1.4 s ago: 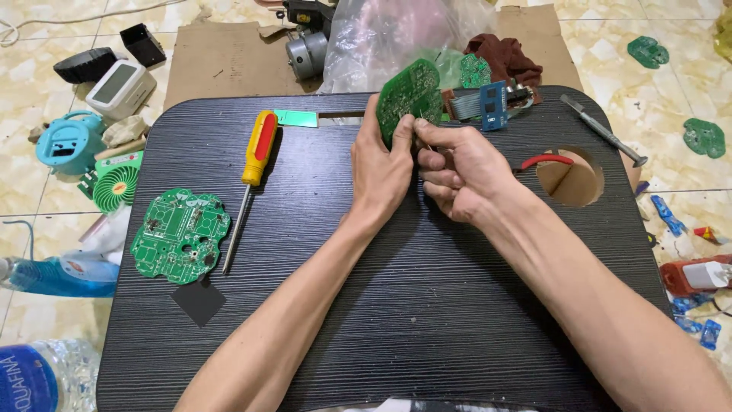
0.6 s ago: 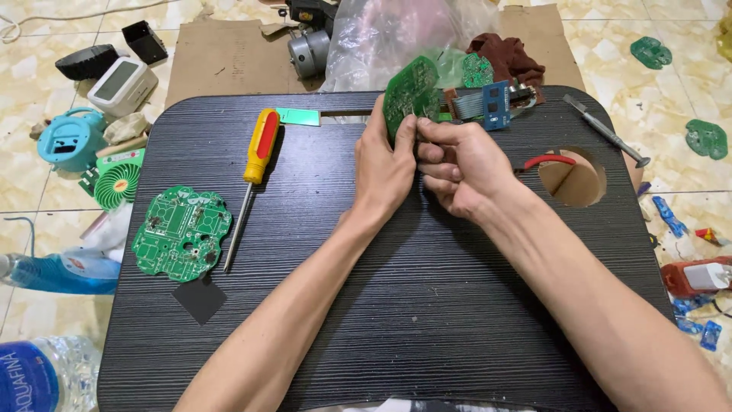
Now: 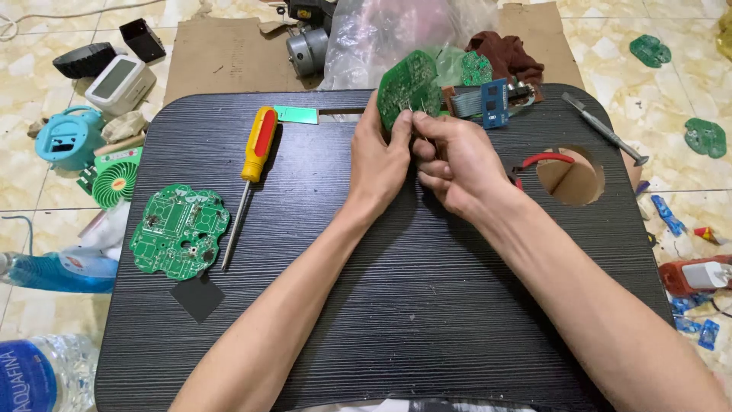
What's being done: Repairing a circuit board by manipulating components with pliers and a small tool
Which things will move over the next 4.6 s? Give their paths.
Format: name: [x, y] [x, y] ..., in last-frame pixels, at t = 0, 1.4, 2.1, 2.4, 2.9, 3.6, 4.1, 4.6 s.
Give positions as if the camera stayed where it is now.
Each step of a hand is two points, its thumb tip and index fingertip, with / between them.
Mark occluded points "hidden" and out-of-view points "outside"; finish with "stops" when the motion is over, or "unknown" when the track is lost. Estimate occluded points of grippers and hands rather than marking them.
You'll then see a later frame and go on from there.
green circuit board: [409, 92] [411, 96] [414, 103] [413, 105] [408, 101] [407, 122] [403, 106] [381, 90]
metal tweezers: [424, 137] [440, 135] [437, 120] [435, 119] [439, 136] [461, 117] [462, 126] [445, 123]
left hand: [408, 108]/[405, 85] [416, 110]/[411, 90] [420, 111]/[420, 110] [424, 116]/[420, 114] [418, 115]/[416, 114] [392, 112]/[388, 92] [404, 95]/[381, 84] [382, 85]/[363, 74]
right hand: [410, 109]/[423, 127] [424, 117]/[428, 124] [428, 126]/[432, 133] [430, 127]/[435, 134] [422, 111]/[430, 123] [444, 108]/[461, 114] [437, 121]/[456, 118] [437, 112]/[439, 121]

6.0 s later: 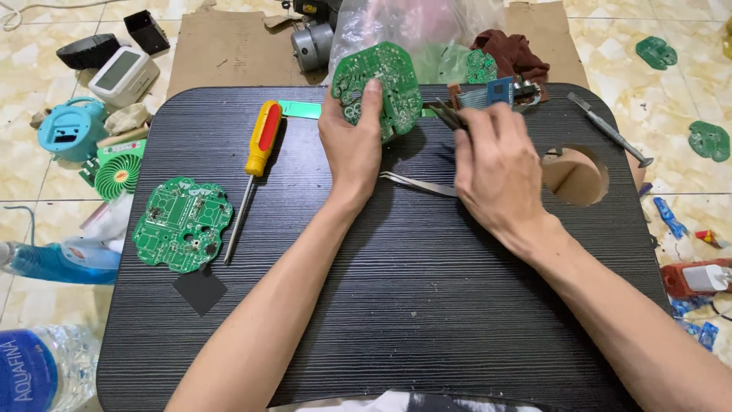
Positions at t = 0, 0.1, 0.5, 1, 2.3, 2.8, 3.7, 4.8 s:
green circuit board: [377, 92] [375, 93] [387, 102] [387, 102] [376, 115] stops
red-handled pliers: [460, 122] [442, 119] [443, 113] [446, 113] [435, 114] [434, 113] [442, 121] [438, 114]
left hand: [372, 82]/[367, 76] [371, 85]/[361, 74] [383, 94]/[358, 86] [411, 99]/[392, 88] [399, 108]/[381, 98] [400, 113]/[384, 100] [408, 121]/[396, 102] [402, 116]/[387, 100]
right hand: [462, 131]/[463, 114] [446, 129]/[447, 113] [443, 113]/[442, 103] [449, 114]/[442, 104] [439, 125]/[432, 111] [440, 120]/[433, 113] [447, 128]/[457, 135] [439, 119]/[439, 117]

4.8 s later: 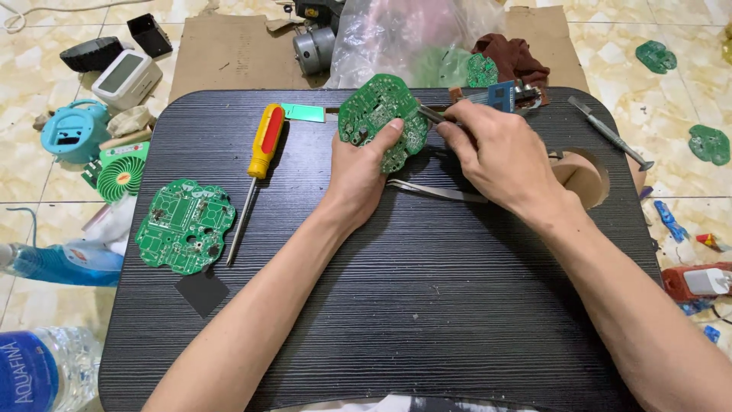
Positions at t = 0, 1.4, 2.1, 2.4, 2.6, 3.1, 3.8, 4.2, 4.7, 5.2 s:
green circuit board: [383, 120] [375, 120] [377, 123] [378, 122] [376, 119] [386, 104] [394, 103] [396, 108] stops
metal tweezers: [438, 192] [438, 192] [438, 192] [438, 192] [438, 192] [438, 192] [405, 193] [433, 164] [454, 161] [459, 166]
red-handled pliers: [440, 119] [432, 120] [440, 121] [447, 118] [453, 130] [464, 149] [509, 155] stops
left hand: [405, 120]/[390, 104] [393, 113]/[375, 104] [404, 118]/[383, 111] [401, 115]/[381, 106] [390, 110]/[371, 103] [396, 100]/[356, 76] [367, 99]/[363, 78] [385, 105]/[361, 99] [402, 109]/[382, 93] [404, 91]/[392, 87]
right hand: [441, 124]/[441, 122] [430, 129]/[439, 135] [436, 129]/[447, 129] [443, 123]/[451, 124] [449, 140]/[461, 130] [464, 157]/[461, 140] [412, 197]/[412, 179] [416, 158]/[421, 164] [424, 131]/[434, 124] [440, 121]/[443, 125]

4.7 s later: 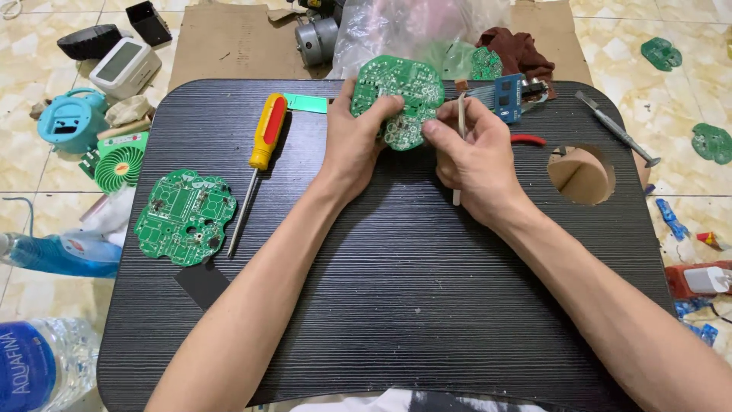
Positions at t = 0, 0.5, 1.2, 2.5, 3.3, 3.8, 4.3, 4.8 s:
green circuit board: [398, 100] [400, 103] [406, 102] [409, 104] [408, 106] [398, 106] [383, 94] [359, 89]
metal tweezers: [460, 149] [464, 154] [463, 148] [464, 145] [461, 145] [460, 145] [440, 123] [413, 116]
left hand: [406, 99]/[386, 82] [408, 79]/[396, 76] [421, 100]/[400, 86] [399, 87]/[362, 80] [377, 88]/[377, 80] [370, 86]/[376, 69] [360, 131]/[361, 98] [362, 140]/[360, 107]
right hand: [428, 122]/[437, 114] [444, 111]/[447, 115] [425, 132]/[442, 111] [422, 135]/[438, 111] [436, 129]/[439, 114] [432, 118]/[439, 118] [418, 104]/[418, 100] [387, 99]/[387, 97]

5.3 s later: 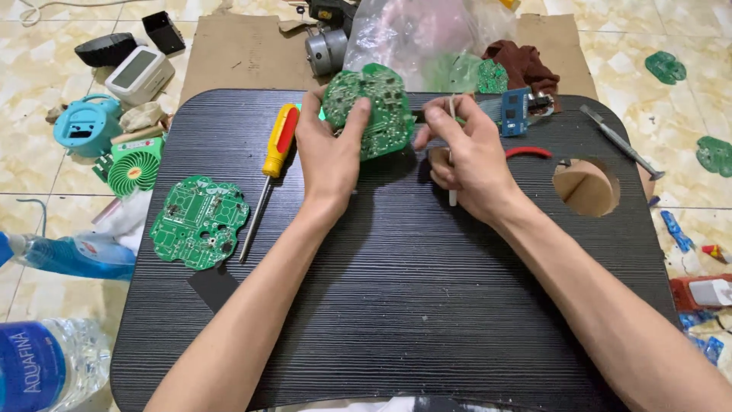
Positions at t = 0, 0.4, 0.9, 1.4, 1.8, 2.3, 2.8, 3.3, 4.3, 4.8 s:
green circuit board: [368, 111] [391, 120] [395, 113] [379, 106] [374, 97] [368, 98] [368, 97] [364, 100] stops
metal tweezers: [453, 150] [450, 156] [456, 156] [453, 165] [443, 157] [423, 159] [433, 148] [426, 142] stops
left hand: [361, 103]/[338, 87] [380, 99]/[371, 78] [401, 117]/[364, 79] [379, 93]/[370, 96] [378, 87]/[368, 68] [357, 77]/[361, 78] [378, 89]/[364, 86] [381, 88]/[368, 97] stops
right hand: [431, 107]/[427, 107] [422, 130]/[436, 140] [441, 115]/[439, 121] [437, 114]/[424, 125] [432, 128]/[415, 113] [406, 148]/[414, 149] [429, 122]/[426, 111] [419, 140]/[416, 134] [413, 143]/[411, 137] [416, 146]/[412, 141]

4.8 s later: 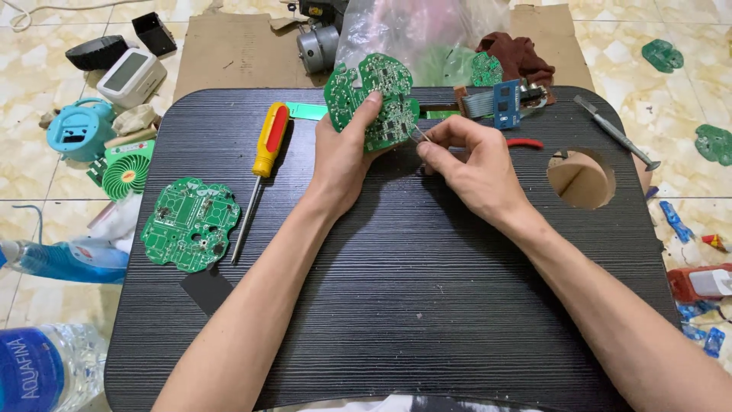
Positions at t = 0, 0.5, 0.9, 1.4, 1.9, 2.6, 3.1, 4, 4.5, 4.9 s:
left hand: [382, 88]/[374, 100] [398, 94]/[382, 92] [387, 94]/[372, 93] [390, 84]/[374, 92] [382, 84]/[368, 90] [387, 91]/[377, 97] stops
right hand: [423, 147]/[418, 142] [431, 142]/[428, 141] [428, 144]/[418, 144] [429, 153]/[418, 143] [423, 148]/[425, 152] [429, 149]/[430, 153] [425, 150]/[432, 155] [428, 146]/[434, 156] [428, 146]/[432, 156] [419, 145]/[423, 152]

